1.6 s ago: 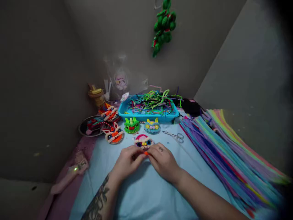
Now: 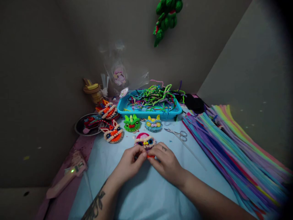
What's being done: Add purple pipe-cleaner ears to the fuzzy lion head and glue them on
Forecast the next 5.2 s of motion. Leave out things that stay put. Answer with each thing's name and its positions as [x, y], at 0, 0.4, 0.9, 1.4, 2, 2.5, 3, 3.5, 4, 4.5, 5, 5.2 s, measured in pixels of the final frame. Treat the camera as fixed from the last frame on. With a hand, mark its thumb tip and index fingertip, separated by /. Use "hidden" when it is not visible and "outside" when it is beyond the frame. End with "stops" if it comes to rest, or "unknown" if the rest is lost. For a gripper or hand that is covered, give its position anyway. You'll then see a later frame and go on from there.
small orange and purple mouth piece: [151, 156] [149, 158] [143, 153] [143, 153] [143, 153] [144, 152] [147, 151] stops
left hand: [147, 153]/[145, 159] [145, 155]/[145, 160] [137, 149]/[142, 137] [138, 153]/[144, 138] [138, 153]/[144, 139] [139, 152]/[144, 138] [142, 152]/[144, 138] [142, 153]/[142, 135] [146, 154]/[143, 135] [147, 151]/[145, 135] stops
right hand: [150, 157]/[148, 158] [149, 157]/[147, 159] [147, 153]/[146, 155] [146, 152]/[145, 154] [146, 151]/[144, 152] [148, 152]/[145, 151] [151, 150]/[148, 151] [156, 148]/[153, 149] [150, 150]/[148, 150] [154, 150]/[149, 150] [151, 148]/[145, 136] [150, 148]/[145, 137]

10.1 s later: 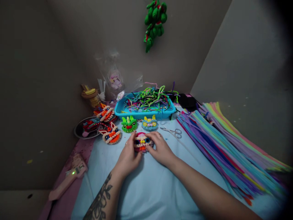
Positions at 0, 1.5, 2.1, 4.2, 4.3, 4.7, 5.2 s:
purple pipe cleaner: hidden hidden hidden hidden hidden [164, 185] [152, 148]
left hand: [141, 151]/[136, 132] [124, 143]/[123, 132] [125, 144]/[131, 143] [134, 144]/[135, 139] [135, 144]/[136, 140] [130, 142]/[130, 138] [127, 143]/[128, 140]
right hand: [148, 145]/[144, 136] [162, 138]/[155, 132] [158, 135]/[155, 130] unknown

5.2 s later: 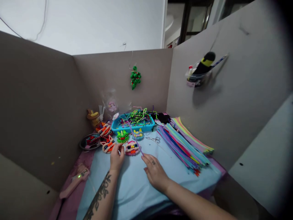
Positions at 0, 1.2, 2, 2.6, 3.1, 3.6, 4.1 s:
purple pipe cleaner: [139, 147] hidden [129, 140] [124, 141] [124, 144] [117, 132] [124, 134]
left hand: [123, 146]/[123, 145] [132, 141]/[136, 137] [132, 142]/[135, 137] [136, 145]/[138, 140] [136, 143]/[138, 139] [132, 138]/[134, 139] [135, 140]/[133, 139]
right hand: [148, 168]/[141, 157] [138, 140]/[136, 140] [142, 134]/[143, 136] [149, 130]/[149, 131] [144, 133]/[146, 134] [137, 143]/[135, 144] [136, 141]/[137, 145]

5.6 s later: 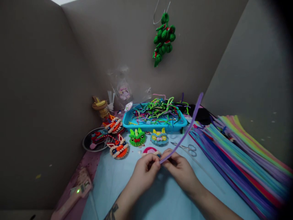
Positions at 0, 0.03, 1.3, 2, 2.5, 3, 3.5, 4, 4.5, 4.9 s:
purple pipe cleaner: [188, 131] [189, 133] [179, 134] [184, 143] [191, 150] [192, 145] [178, 142] [185, 150] [216, 126] [196, 120]
left hand: [163, 161]/[160, 167] [164, 161]/[160, 167] [165, 162]/[160, 167] [162, 167]/[166, 159] [158, 163]/[162, 157] [159, 162]/[163, 161] [159, 162]/[163, 159] [158, 160]/[163, 163] [164, 162]/[162, 172] [167, 165]/[164, 176]
right hand: [160, 159]/[161, 163] [160, 158]/[161, 163] [161, 160]/[159, 159] [163, 155]/[163, 156] [162, 156]/[163, 160] [162, 156]/[162, 158] [163, 155]/[163, 158] [164, 158]/[163, 157] [164, 163]/[161, 161] [166, 167]/[165, 166]

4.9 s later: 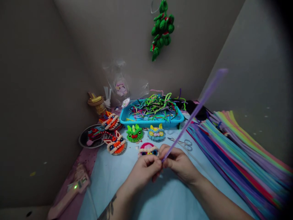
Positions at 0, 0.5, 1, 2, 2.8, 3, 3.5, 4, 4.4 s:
purple pipe cleaner: [193, 115] [189, 125] [188, 132] [182, 124] [188, 130] [188, 123] [164, 123] [142, 136] [125, 178]
left hand: [163, 159]/[160, 170] [160, 157]/[160, 160] [157, 157]/[157, 162] [161, 162]/[157, 168] [162, 157]/[158, 165] [163, 159]/[159, 168] [160, 157]/[161, 161] [155, 159]/[159, 155] [156, 158]/[158, 157]
right hand: [162, 161]/[161, 160] [162, 148]/[163, 153] [159, 150]/[160, 153] [160, 156]/[159, 159] [158, 155]/[157, 155] [158, 156]/[157, 155] [161, 151]/[161, 156] [160, 165]/[160, 170] [162, 150]/[163, 157]

